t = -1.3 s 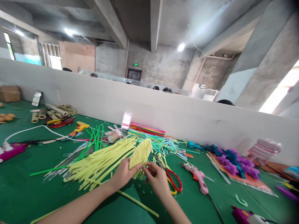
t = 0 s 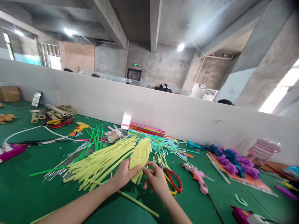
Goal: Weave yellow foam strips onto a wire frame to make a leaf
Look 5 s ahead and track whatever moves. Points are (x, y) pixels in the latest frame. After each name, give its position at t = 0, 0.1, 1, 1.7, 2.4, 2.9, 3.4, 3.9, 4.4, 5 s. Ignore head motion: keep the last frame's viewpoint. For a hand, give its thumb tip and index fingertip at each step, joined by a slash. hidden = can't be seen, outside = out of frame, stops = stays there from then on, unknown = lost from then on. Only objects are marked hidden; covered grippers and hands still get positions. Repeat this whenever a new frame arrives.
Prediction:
yellow woven leaf on wire frame: (141, 157) (141, 157) (135, 151) (131, 148) (134, 147) (134, 150) (132, 150) (139, 160) stops
left hand: (142, 165)/(144, 161) (142, 166)/(144, 161) (138, 158)/(138, 154) (133, 151)/(136, 152) (134, 152)/(138, 152) (138, 158)/(138, 150) (137, 156)/(137, 150) (143, 167)/(145, 162) (141, 163)/(143, 163) (141, 162)/(143, 161)
right hand: (144, 166)/(144, 167) (143, 167)/(144, 168) (138, 174)/(139, 166) unknown

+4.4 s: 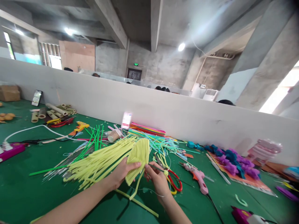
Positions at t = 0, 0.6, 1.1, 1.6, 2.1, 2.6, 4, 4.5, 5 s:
left hand: (141, 163)/(143, 162) (141, 162)/(143, 161) (141, 162)/(143, 160) (141, 162)/(143, 160) (141, 162)/(144, 160) (141, 162)/(143, 161) (139, 159)/(141, 157) stops
right hand: (147, 165)/(147, 168) (140, 169)/(141, 175) (145, 166)/(144, 167) (143, 167)/(144, 170) (141, 168)/(142, 173) (141, 168)/(139, 172) (141, 170)/(139, 173) stops

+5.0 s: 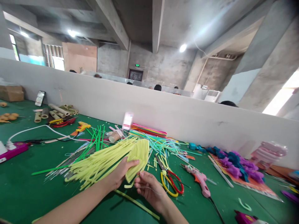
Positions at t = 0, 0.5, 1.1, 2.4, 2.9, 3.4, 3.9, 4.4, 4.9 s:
right hand: (140, 172)/(138, 175) (140, 173)/(138, 177) (139, 175)/(138, 177) (138, 179)/(136, 176) (138, 175)/(137, 177) (145, 167)/(143, 170) (143, 170)/(143, 174) (136, 177)/(137, 181) (144, 166)/(139, 172)

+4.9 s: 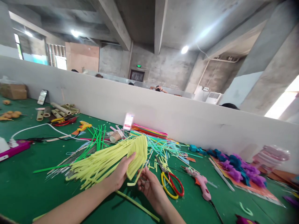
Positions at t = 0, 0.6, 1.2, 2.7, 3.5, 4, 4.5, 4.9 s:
yellow woven leaf on wire frame: (137, 154) (130, 150) (129, 154) (132, 156) (132, 152) (134, 149) (136, 152) (137, 152)
pink hot glue gun: (199, 179) (199, 179) (199, 179) (199, 179) (199, 179) (189, 162) (172, 169) (173, 170)
left hand: (137, 153)/(141, 158) (138, 159)/(140, 155) (139, 159)/(139, 155) (139, 160)/(140, 161) (141, 156)/(137, 151) (143, 154)/(140, 149) (142, 154)/(140, 151) (143, 155)/(141, 151)
right hand: (145, 167)/(139, 173) (148, 166)/(146, 166) (148, 170)/(145, 170) (153, 167)/(150, 171) (191, 175)/(209, 188) (180, 163)/(189, 168) (167, 170)/(172, 177) (167, 172)/(173, 180)

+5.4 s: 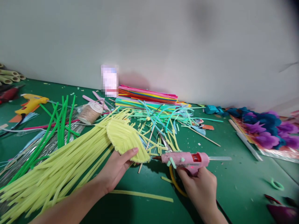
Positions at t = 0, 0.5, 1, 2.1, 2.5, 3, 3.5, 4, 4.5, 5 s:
right hand: (179, 163)/(189, 178) (178, 164)/(188, 180) (178, 164)/(189, 181) (179, 164)/(187, 176) (179, 165)/(183, 169) (180, 164)/(184, 167) (180, 164)/(187, 179) (180, 165)/(188, 180) (180, 164)/(186, 172) (181, 164)/(184, 165)

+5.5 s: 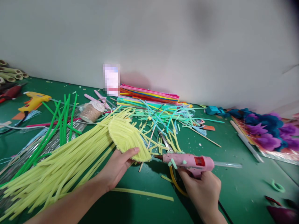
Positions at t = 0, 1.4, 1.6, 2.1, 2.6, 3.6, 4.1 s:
pink hot glue gun: (192, 163) (210, 147) stops
left hand: (139, 146)/(138, 133) (138, 148)/(138, 135) (139, 148)/(139, 136) (140, 148)/(140, 135) (141, 150)/(141, 136) (140, 150)/(142, 137) (141, 152)/(144, 141)
right hand: (181, 164)/(185, 168) (167, 158)/(166, 163) (166, 162)/(165, 169) (165, 169)/(165, 176) (171, 152)/(171, 150) (151, 160)/(149, 156) (152, 157)/(150, 159)

